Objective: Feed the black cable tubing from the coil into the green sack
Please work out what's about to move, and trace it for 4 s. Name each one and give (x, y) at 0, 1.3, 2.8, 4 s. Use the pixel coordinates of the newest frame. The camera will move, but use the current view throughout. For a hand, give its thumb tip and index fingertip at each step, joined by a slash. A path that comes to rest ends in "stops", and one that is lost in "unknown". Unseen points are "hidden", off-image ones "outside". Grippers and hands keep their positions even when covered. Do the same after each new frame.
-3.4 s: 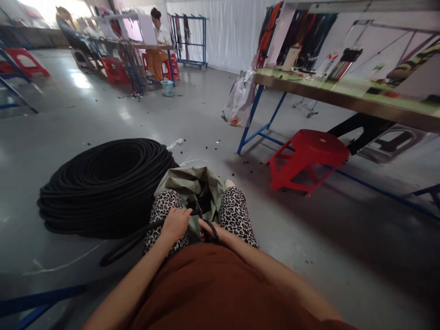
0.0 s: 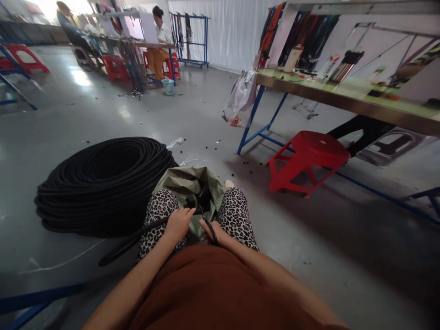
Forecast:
black cable tubing: (157, 223) (157, 223) (152, 238) (153, 231)
left hand: (188, 217)/(195, 210) (186, 215)/(190, 207) (185, 204)/(186, 198) (190, 216)/(189, 210)

